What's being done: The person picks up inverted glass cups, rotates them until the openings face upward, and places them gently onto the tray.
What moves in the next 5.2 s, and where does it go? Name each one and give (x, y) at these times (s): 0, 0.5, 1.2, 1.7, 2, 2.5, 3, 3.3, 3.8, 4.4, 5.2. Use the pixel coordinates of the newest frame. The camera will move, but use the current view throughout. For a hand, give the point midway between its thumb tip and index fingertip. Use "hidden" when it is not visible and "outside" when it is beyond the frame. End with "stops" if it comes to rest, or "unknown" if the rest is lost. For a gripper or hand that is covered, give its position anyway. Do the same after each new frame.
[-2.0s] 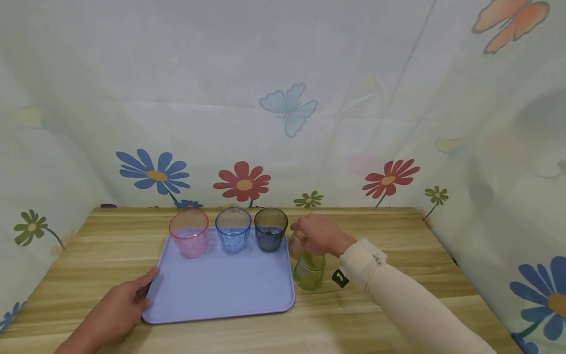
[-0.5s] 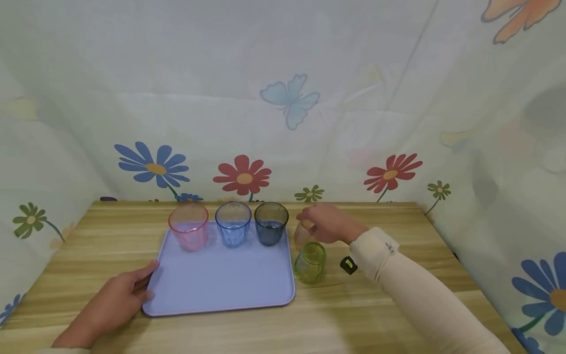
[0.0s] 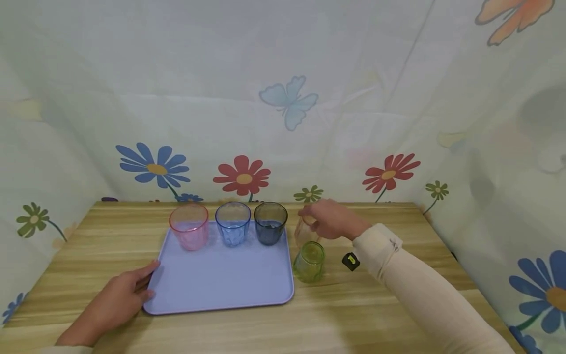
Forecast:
small pale pink glass cup: (306, 231) (308, 229) (310, 225) (311, 223) (310, 222) (307, 222) (301, 223) (299, 226) (295, 228) (288, 232) (275, 234)
right hand: (299, 220) (301, 216) (302, 211) (304, 209) (303, 209) (300, 207) (294, 210) (294, 213) (291, 217) (291, 223) (272, 224)

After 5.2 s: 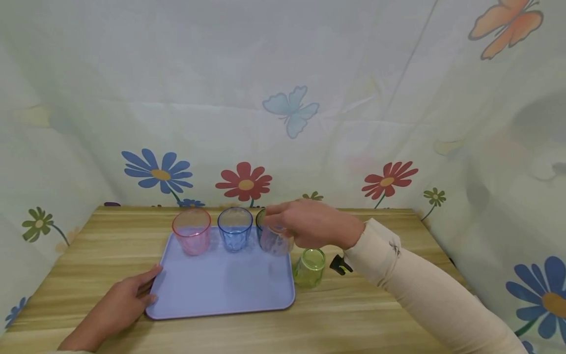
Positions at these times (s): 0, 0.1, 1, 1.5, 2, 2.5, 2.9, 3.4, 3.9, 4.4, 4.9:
small pale pink glass cup: (278, 238) (275, 238) (264, 240) (256, 242) (250, 243) (241, 244) (236, 244) (232, 247) (228, 247) (224, 247) (221, 245)
left hand: (159, 277) (159, 276) (160, 276) (164, 277) (167, 279) (171, 280) (184, 271) (215, 249) (224, 242) stops
right hand: (274, 229) (271, 229) (254, 230) (246, 234) (241, 234) (235, 234) (231, 234) stops

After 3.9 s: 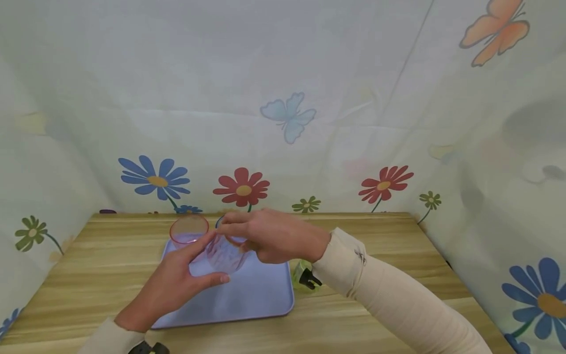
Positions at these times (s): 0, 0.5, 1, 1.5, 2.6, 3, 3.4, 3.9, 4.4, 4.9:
small pale pink glass cup: (227, 253) (223, 252) (220, 251) (224, 246) (222, 248) (210, 250) (207, 251) (215, 248) (227, 238) (228, 234)
left hand: (222, 247) (222, 248) (219, 247) (217, 244) (220, 245) (224, 244) (224, 243) (219, 240) (220, 232) (219, 229)
right hand: (228, 240) (227, 237) (230, 237) (238, 242) (232, 253) (215, 251) (215, 248) (217, 245) (224, 238) (230, 231)

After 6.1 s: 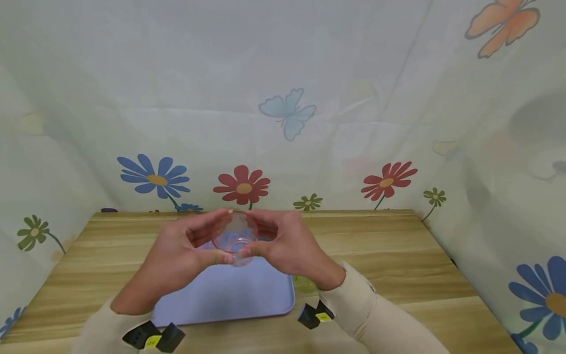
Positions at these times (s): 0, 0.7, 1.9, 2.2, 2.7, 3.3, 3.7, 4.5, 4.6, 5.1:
small pale pink glass cup: (235, 237) (256, 244) (271, 259) (272, 264) (273, 272) stops
left hand: (231, 230) (250, 237) (266, 252) (267, 256) (268, 262) (270, 262) (269, 263) (266, 264) (263, 264) (229, 263)
right hand: (235, 232) (254, 240) (269, 254) (271, 257) (273, 264) (274, 264) (275, 265) (269, 270) (269, 271) (275, 276)

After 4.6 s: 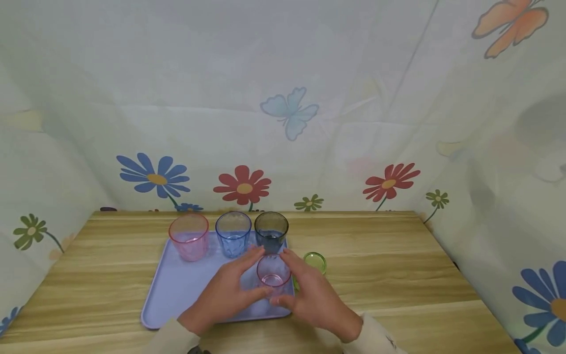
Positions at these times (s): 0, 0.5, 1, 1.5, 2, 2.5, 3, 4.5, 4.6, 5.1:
green glass cup: (314, 264) (314, 264) (314, 264) (314, 264) (308, 276) (309, 276) (315, 277) (316, 270) stops
left hand: (264, 265) (229, 264) (188, 271) (161, 281) (153, 285) stops
right hand: (269, 273) (276, 278) (283, 274) (294, 268) (302, 268) (303, 265) (308, 266) (313, 256) stops

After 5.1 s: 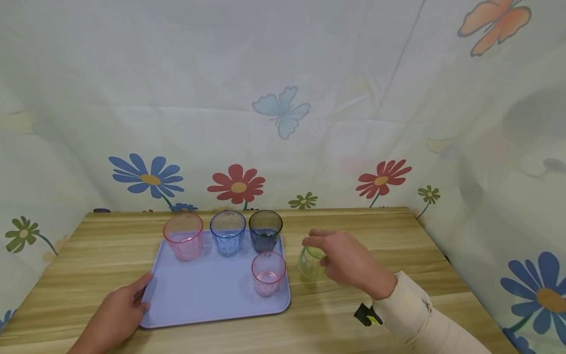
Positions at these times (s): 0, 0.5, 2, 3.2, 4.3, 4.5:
green glass cup: (311, 263) (311, 261) (308, 251) (297, 246) (287, 242) (285, 241)
right hand: (308, 250) (308, 249) (304, 240) (291, 236) (282, 233) (280, 232)

